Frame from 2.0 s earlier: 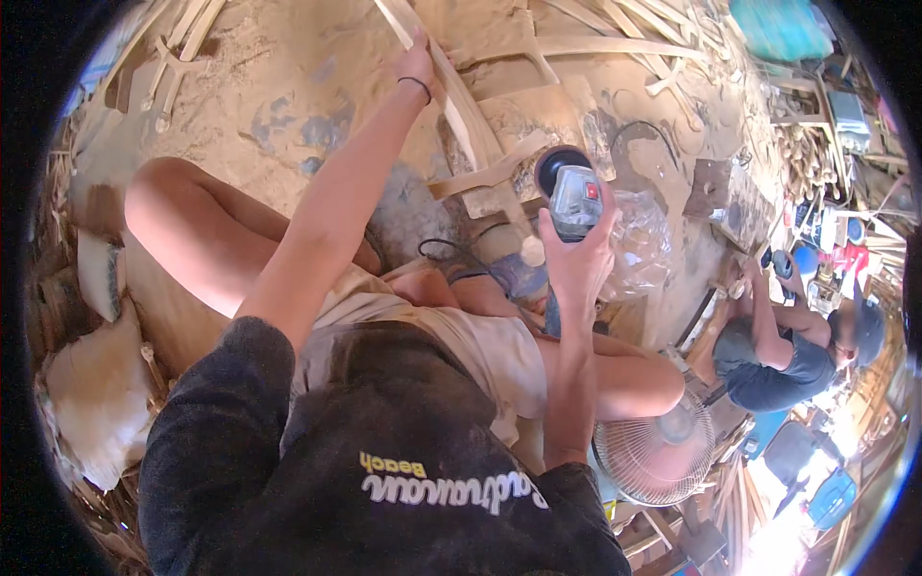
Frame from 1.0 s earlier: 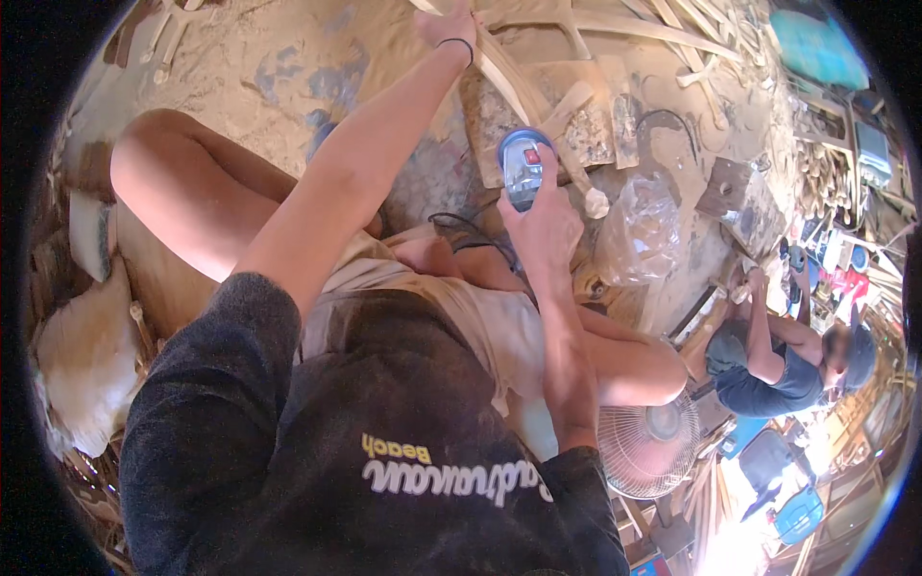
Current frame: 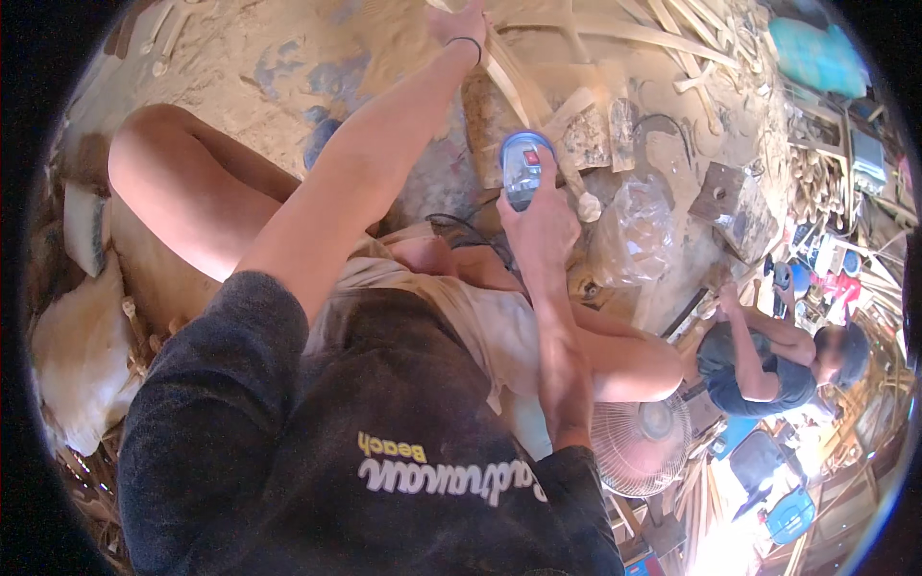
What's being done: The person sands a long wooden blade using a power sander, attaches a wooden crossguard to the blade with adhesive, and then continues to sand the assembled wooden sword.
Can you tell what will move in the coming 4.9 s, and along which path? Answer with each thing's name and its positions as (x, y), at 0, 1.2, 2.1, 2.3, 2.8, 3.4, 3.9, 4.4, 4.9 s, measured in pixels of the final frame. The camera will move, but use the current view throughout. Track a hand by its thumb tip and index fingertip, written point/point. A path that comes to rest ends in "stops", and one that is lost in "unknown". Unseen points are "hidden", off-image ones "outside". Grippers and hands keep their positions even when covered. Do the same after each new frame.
angle grinder power sander: (526, 184) (535, 181) (544, 176) (541, 175) (543, 183) (554, 172) (559, 172) (551, 170) (547, 170)
right hand: (507, 200)/(548, 153) (515, 195)/(559, 150) (525, 191)/(571, 150) (523, 189)/(571, 144) (527, 196)/(573, 156) (530, 185)/(577, 147) (537, 181)/(584, 145) (531, 183)/(576, 144) (531, 186)/(573, 147)

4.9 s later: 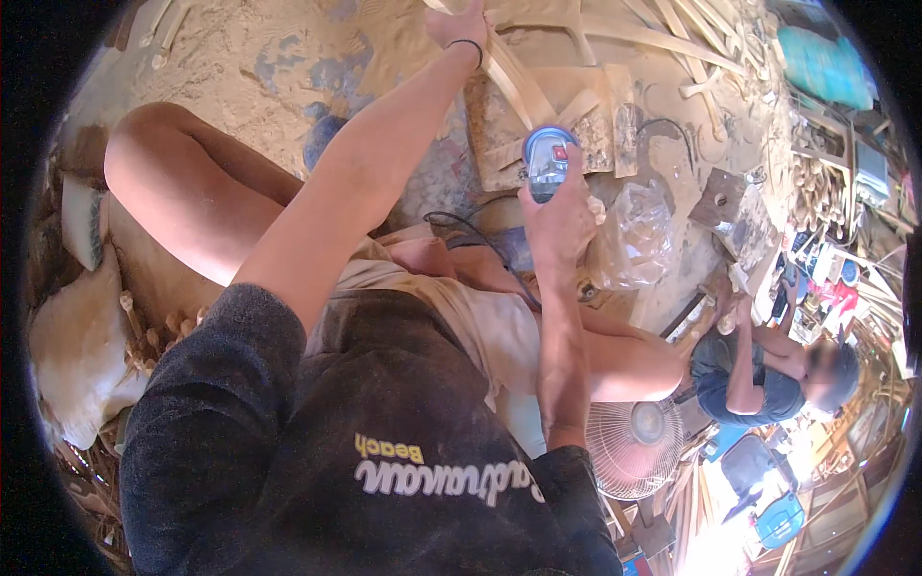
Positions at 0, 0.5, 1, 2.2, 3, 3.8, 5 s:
wooden sword with crossguard: (510, 75) (506, 74) (500, 69) (493, 68) (510, 52) (556, 46) (535, 128)
angle grinder power sander: (547, 176) (549, 176) (543, 175) (629, 261) (633, 274) (645, 274) (514, 163)
left hand: (473, 4)/(445, 5) (469, 3)/(440, 4) (460, 0)/(434, 2) (492, 3)/(483, 10) (531, 199)/(517, 196) (417, 149)/(396, 139) (407, 171)/(397, 137)
right hand: (531, 191)/(574, 153) (532, 190)/(579, 152) (520, 191)/(569, 150) (650, 223)/(683, 238) (662, 236)/(680, 239) (687, 251)/(691, 250) (490, 169)/(549, 123)

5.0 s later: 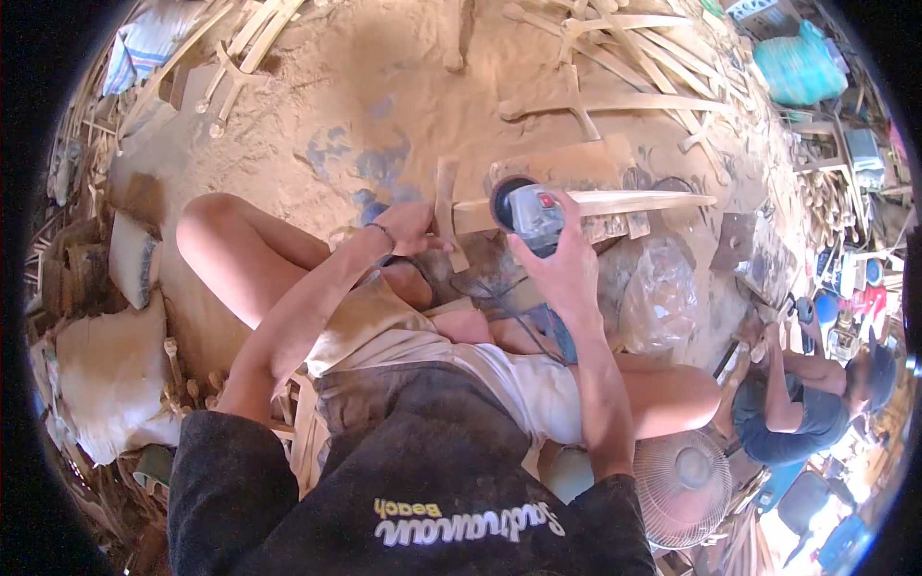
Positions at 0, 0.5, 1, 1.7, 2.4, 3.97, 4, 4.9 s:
wooden sword with crossguard: (555, 203) (560, 204) (534, 213) (538, 217) (516, 155) (425, 113) (414, 106) (381, 29)
angle grinder power sander: (537, 230) (524, 231) (597, 262) (643, 293) (671, 307) (629, 290) (629, 285) (598, 214)
left hand: (448, 249)/(437, 220) (452, 253)/(445, 223) (442, 248)/(432, 218) (465, 222)/(425, 249) (403, 235)/(413, 260) (417, 258)/(416, 227) (414, 253)/(410, 217) (397, 235)/(378, 178)
right hand: (518, 238)/(562, 193) (504, 240)/(545, 194) (589, 231)/(631, 213) (675, 244)/(681, 244) (712, 273)/(706, 271) (673, 251)/(644, 230) (669, 249)/(638, 227) (577, 246)/(597, 252)

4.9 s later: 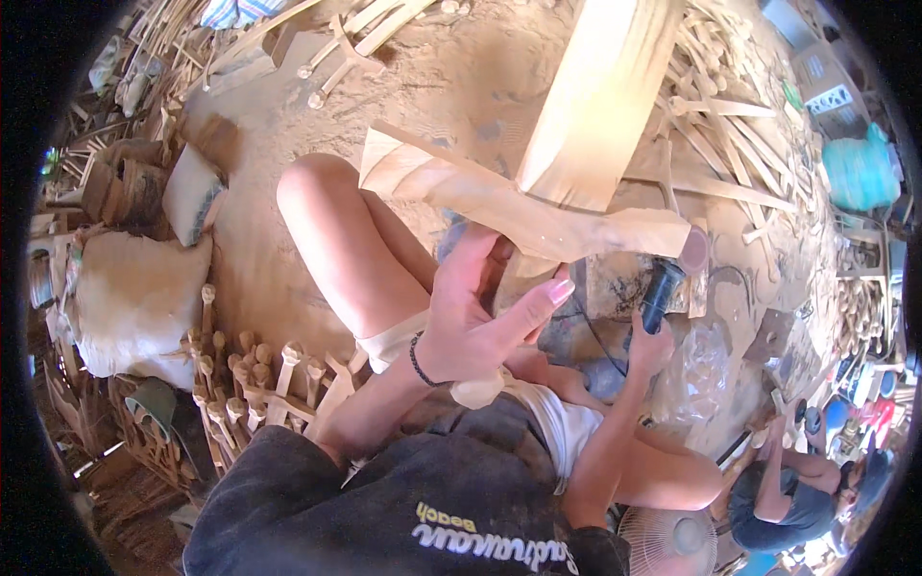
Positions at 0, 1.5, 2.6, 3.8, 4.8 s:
wooden sword with crossguard: (598, 101) (608, 141) (609, 144) (696, 89) (697, 196)
small white glue bottle: hidden hidden hidden (687, 382) (684, 356)
left hand: (564, 287)/(556, 230) (547, 289)/(562, 273) (568, 283)/(570, 261) (605, 286)/(603, 245) (616, 349)/(620, 303)
right hand: (641, 314)/(655, 323) (546, 265)/(562, 238) (519, 303)/(571, 241) (681, 376)/(678, 389) (666, 359)/(679, 346)

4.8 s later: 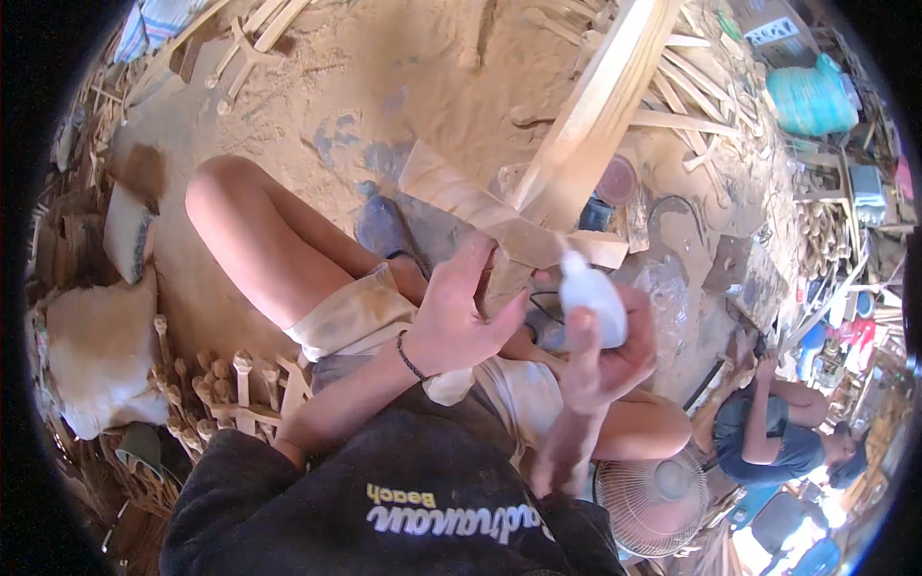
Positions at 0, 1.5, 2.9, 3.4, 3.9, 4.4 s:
wooden sword with crossguard: (594, 115) (577, 137) (419, 77) (406, 74) (435, 70) (487, 72)
small white glue bottle: (591, 300) (539, 294) (602, 293) (613, 297) stops
left hand: (524, 300)/(520, 248) (526, 304)/(503, 270) (415, 215)/(410, 189) (421, 206)/(414, 183) (434, 214)/(424, 183) (468, 234)/(452, 191)
right hand: (577, 305)/(596, 287) (503, 293)/(542, 282) (622, 304)/(627, 304) (462, 193)/(466, 177) (491, 195)/(494, 188) (426, 208)/(450, 144)

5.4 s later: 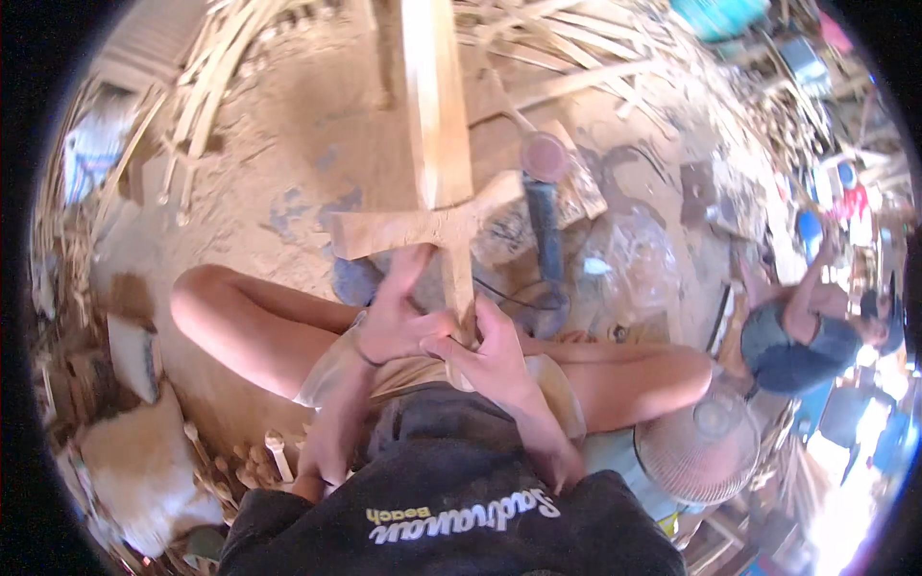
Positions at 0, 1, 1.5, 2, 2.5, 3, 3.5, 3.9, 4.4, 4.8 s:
wooden sword with crossguard: (438, 122) (287, 167) (335, 116) (377, 98) (399, 92) (414, 100) (411, 99) (387, 93) (376, 90) (377, 92)
angle grinder power sander: (545, 213) (545, 210) (621, 278) (588, 280) (509, 244) (502, 239) (500, 237) stops
left hand: (446, 288)/(440, 241) (178, 137)/(197, 138) (213, 46)/(281, 48) outside outside outside outside outside outside outside
right hand: (431, 344)/(446, 306) (565, 191)/(540, 190) (652, 277)/(631, 246) (612, 251)/(611, 248) (485, 254)/(537, 221) (481, 252)/(534, 218) stops

